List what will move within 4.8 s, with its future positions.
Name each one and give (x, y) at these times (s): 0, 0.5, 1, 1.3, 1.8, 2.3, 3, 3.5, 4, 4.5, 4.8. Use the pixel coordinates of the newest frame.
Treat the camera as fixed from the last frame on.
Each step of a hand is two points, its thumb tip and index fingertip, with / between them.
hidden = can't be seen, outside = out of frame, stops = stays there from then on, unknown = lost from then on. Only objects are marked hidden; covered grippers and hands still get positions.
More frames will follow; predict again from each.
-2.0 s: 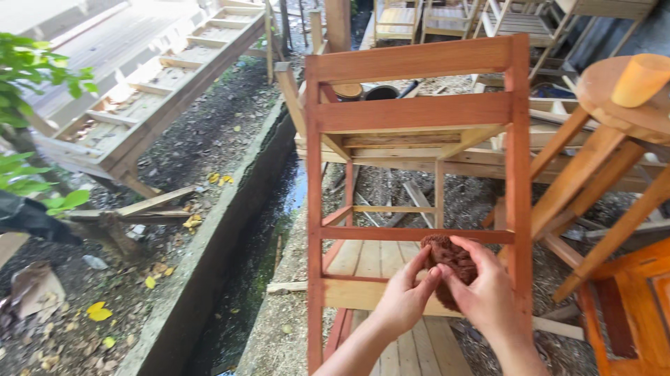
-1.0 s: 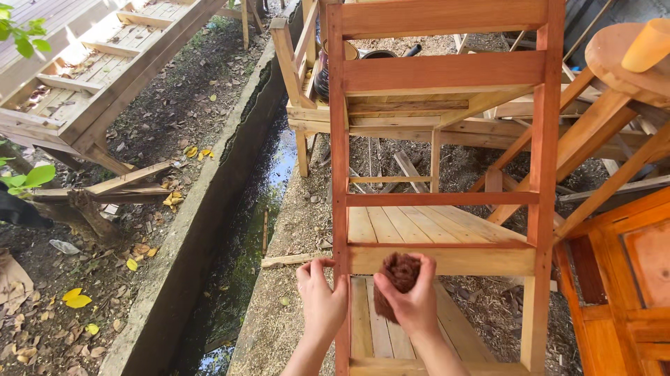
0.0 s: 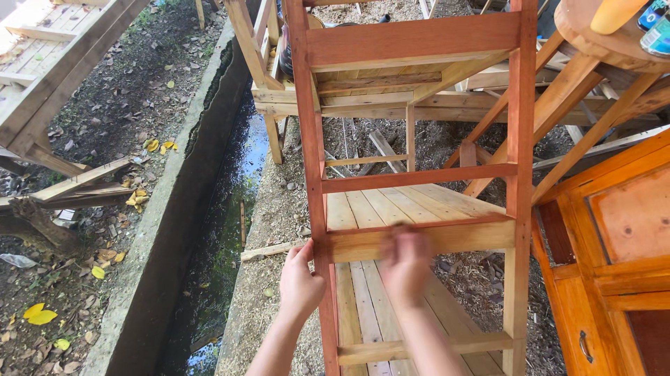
reddish-brown staining rag: (396, 240) (452, 248) (341, 252) (333, 253) (322, 266) (323, 270) (419, 241) (377, 254) (394, 246) (458, 243) (344, 250)
left hand: (311, 272)/(309, 241) (305, 273)/(313, 243) (309, 279)/(317, 243) (309, 273)/(314, 239) (311, 275)/(316, 241) (304, 275)/(312, 243) (301, 280)/(315, 248) (315, 276)/(311, 234) (342, 268)/(342, 237) (340, 273)/(340, 237) (332, 265)/(338, 235)
right hand: (393, 241)/(392, 234) (452, 238)/(459, 228) (346, 265)/(342, 240) (338, 263)/(336, 243) (328, 275)/(326, 256) (328, 285)/(323, 265) (416, 233)/(420, 227) (377, 262)/(375, 247) (381, 246)/(391, 244) (462, 223)/(478, 226) (338, 263)/(340, 250)

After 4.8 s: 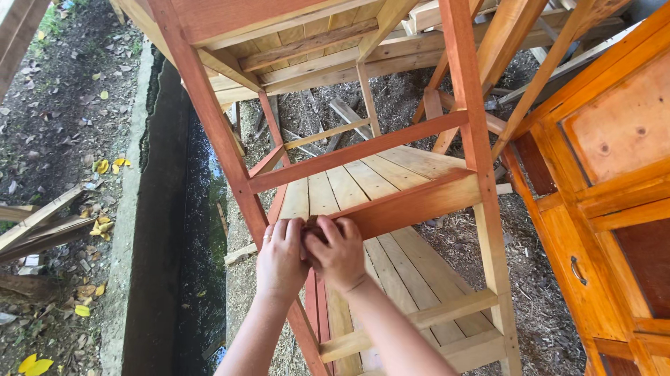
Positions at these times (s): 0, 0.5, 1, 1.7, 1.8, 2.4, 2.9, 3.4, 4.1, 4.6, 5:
reddish-brown staining rag: (313, 236) (472, 202) (265, 257) (348, 234) (372, 227) (526, 221) (438, 190) (432, 191) (386, 213) (401, 210) (448, 186)
left hand: (305, 255)/(303, 223) (321, 261)/(308, 221) (247, 291)/(238, 265) (308, 270)/(298, 235) (320, 265)/(304, 228) (424, 232)/(412, 185) (375, 246)/(368, 197) (372, 237)/(369, 205) (370, 233)/(371, 200) (370, 235)/(366, 200) (370, 237)/(364, 201)
right hand: (310, 251)/(307, 239) (481, 178)/(495, 177) (252, 269)/(252, 263) (349, 221)/(343, 213) (370, 212)/(366, 205) (535, 189)/(537, 186) (417, 202)/(440, 178) (427, 198)/(437, 182) (388, 227)/(391, 217) (400, 210)/(406, 207) (437, 186)/(449, 184)

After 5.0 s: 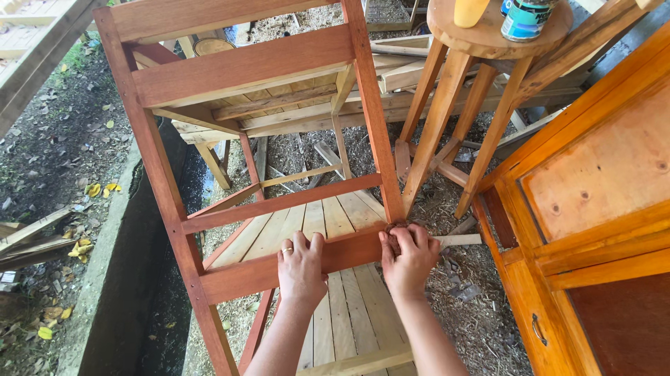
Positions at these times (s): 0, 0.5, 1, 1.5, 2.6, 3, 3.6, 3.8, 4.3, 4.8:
reddish-brown staining rag: (396, 236) (401, 253) (391, 262) (354, 276) (387, 162) (406, 240) (410, 232) (399, 208) (305, 280) (304, 256)
left hand: (321, 281)/(316, 245) (320, 276)/(317, 241) (319, 277)/(317, 242) (317, 279)/(318, 243) (320, 277)/(318, 245) (320, 277)/(318, 246) (330, 278)/(320, 234) (303, 290)/(289, 257) (221, 325)/(207, 303) (206, 331)/(198, 312)
right hand: (386, 235)/(397, 235) (395, 229)/(400, 228) (385, 250)/(391, 246) (361, 260)/(364, 256) (371, 164)/(378, 155) (399, 248)/(405, 237) (414, 227)/(421, 220) (393, 201)/(400, 195) (265, 254)/(273, 249) (295, 262)/(287, 253)

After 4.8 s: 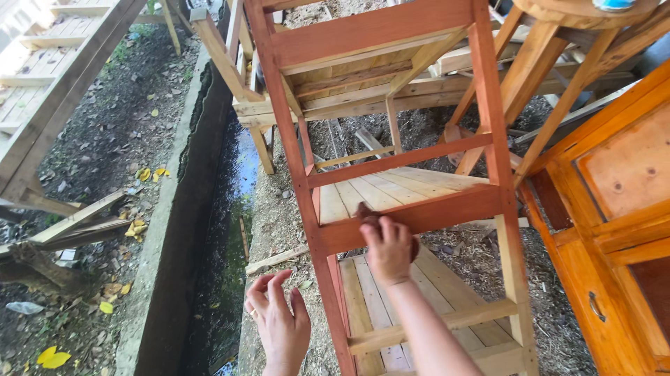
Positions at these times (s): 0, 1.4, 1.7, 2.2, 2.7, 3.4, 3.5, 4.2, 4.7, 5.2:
reddish-brown staining rag: (379, 226) (442, 306) (427, 317) (407, 312) (429, 295) (371, 329) (367, 329) (334, 285) (327, 290) (322, 283)
left hand: (295, 292)/(287, 273) (418, 291)/(408, 285) (402, 298)/(409, 285) (394, 296)/(385, 286) (334, 316)/(333, 301) (333, 346)/(327, 332) (337, 344)/(330, 332) (310, 292)/(307, 281) (304, 277)/(305, 271) (301, 294)/(303, 270)
right hand: (369, 232)/(363, 223) (443, 293)/(435, 283) (438, 303)/(420, 285) (398, 329)/(398, 283) (428, 300)/(429, 270) (359, 345)/(356, 322) (363, 337)/(366, 333) (329, 268)/(329, 262) (320, 273)/(319, 271) (314, 286)/(315, 281)

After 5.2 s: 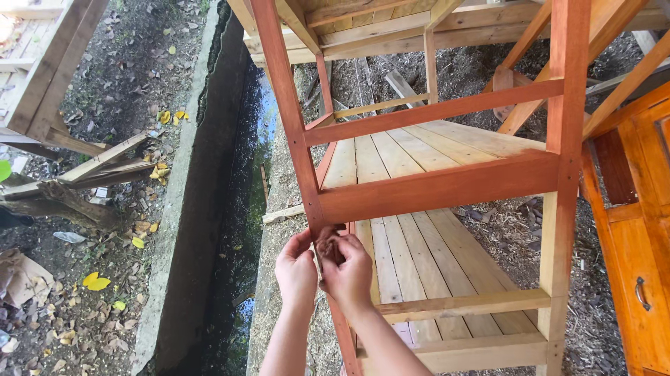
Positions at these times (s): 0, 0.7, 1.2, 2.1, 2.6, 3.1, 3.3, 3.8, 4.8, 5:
reddish-brown staining rag: (330, 247) (338, 237) (330, 248) (368, 295) (369, 293) (358, 288) (332, 258) (326, 246) (359, 293) (376, 304)
left hand: (309, 254)/(312, 230) (308, 279)/(315, 247) (315, 280)/(319, 244) (315, 287)/(306, 250) (324, 330)/(322, 295) (320, 327)/(322, 299) (321, 329)/(326, 300) (319, 330)/(323, 301) (325, 318)/(330, 285) (323, 319)/(326, 289)
right hand: (320, 249)/(322, 244) (333, 266)/(337, 247) (330, 242)/(330, 228) (375, 296)/(367, 294) (350, 323)/(353, 308) (354, 288)/(353, 280) (330, 282)/(335, 268) (323, 243)/(317, 237) (367, 313)/(364, 311) (397, 314)/(373, 294)

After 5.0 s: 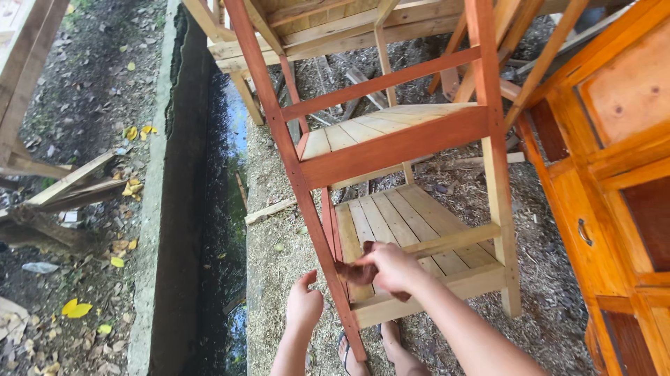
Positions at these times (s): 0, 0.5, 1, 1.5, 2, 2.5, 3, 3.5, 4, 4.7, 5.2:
reddish-brown staining rag: (361, 272) (369, 241) (395, 235) (422, 226) (423, 223) (438, 219) (431, 227) (440, 230) (422, 193) (450, 172) (447, 172)
left hand: (315, 293)/(315, 268) (364, 227)/(363, 221) (381, 207)/(379, 206) (403, 203)/(383, 201) (390, 205)/(415, 205) (400, 207)/(405, 202) (406, 213)/(396, 219) (407, 214)/(429, 216) (433, 188)/(409, 184) (461, 169)/(452, 164) (454, 164)/(450, 164)
right hand: (381, 277)/(358, 263) (382, 220)/(371, 203) (414, 212)/(415, 196) (442, 193)/(431, 201) (440, 182)/(415, 192) (459, 201)/(450, 194) (456, 194)/(439, 201) (448, 188)/(432, 199) (476, 147)/(467, 153) (473, 160)/(454, 165) (470, 165)/(454, 170)

